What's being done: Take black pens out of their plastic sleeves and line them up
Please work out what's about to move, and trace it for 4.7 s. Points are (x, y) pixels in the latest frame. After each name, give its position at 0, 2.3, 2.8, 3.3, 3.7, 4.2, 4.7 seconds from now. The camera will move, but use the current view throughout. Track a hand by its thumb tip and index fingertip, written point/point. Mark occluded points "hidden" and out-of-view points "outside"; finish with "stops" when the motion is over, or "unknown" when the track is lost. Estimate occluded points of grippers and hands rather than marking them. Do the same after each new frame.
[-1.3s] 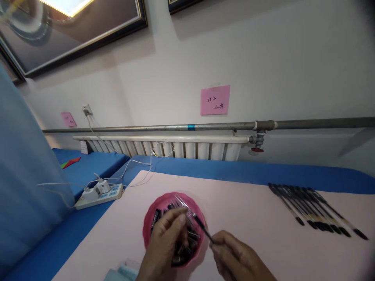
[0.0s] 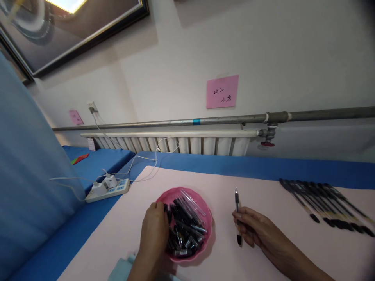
black capped gel pen: (238, 218) (278, 201) (291, 198) (294, 200) (297, 202) stops
right hand: (233, 211)/(238, 220) (279, 208)/(278, 216) (294, 214)/(294, 214) unknown

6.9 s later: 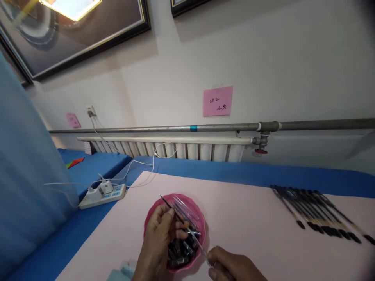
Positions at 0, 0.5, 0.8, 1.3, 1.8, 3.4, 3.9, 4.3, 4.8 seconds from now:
clear-barrel pen: hidden hidden (204, 248) (227, 232) (230, 228) (207, 255) (207, 251) (212, 252) (230, 225)
thin black ink refill: (174, 212) (175, 212) (185, 220) hidden hidden hidden hidden hidden hidden
left hand: (176, 206)/(175, 211) (176, 207)/(175, 212) (189, 217)/(188, 224) (156, 202)/(156, 203) (161, 224)/(166, 222) (188, 220)/(188, 219) (196, 220)/(193, 219) (206, 227)/(202, 233) (185, 213)/(183, 207)

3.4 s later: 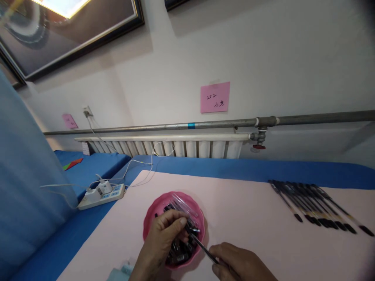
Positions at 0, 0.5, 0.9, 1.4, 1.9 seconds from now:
clear-barrel pen: (206, 251) (206, 247) (211, 248) (229, 221) (235, 217)
left hand: (187, 217)/(187, 216) (195, 217)/(192, 216) (205, 224)/(201, 230) (183, 211)/(182, 205) (155, 214)/(160, 211)

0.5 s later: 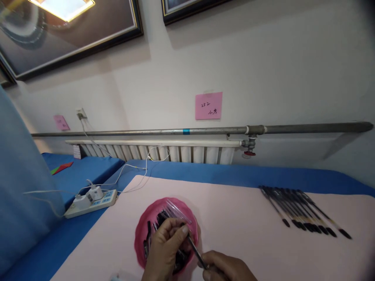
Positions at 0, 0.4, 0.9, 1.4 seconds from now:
clear-barrel pen: (198, 255) (203, 256) (221, 227) (227, 223)
left hand: (188, 224)/(185, 223) (197, 231)/(193, 237) (176, 218)/(175, 211) (147, 221)/(153, 218)

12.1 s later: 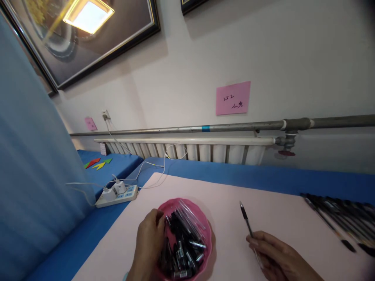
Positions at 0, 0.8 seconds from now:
left hand: (162, 217)/(166, 218) (160, 217)/(160, 212)

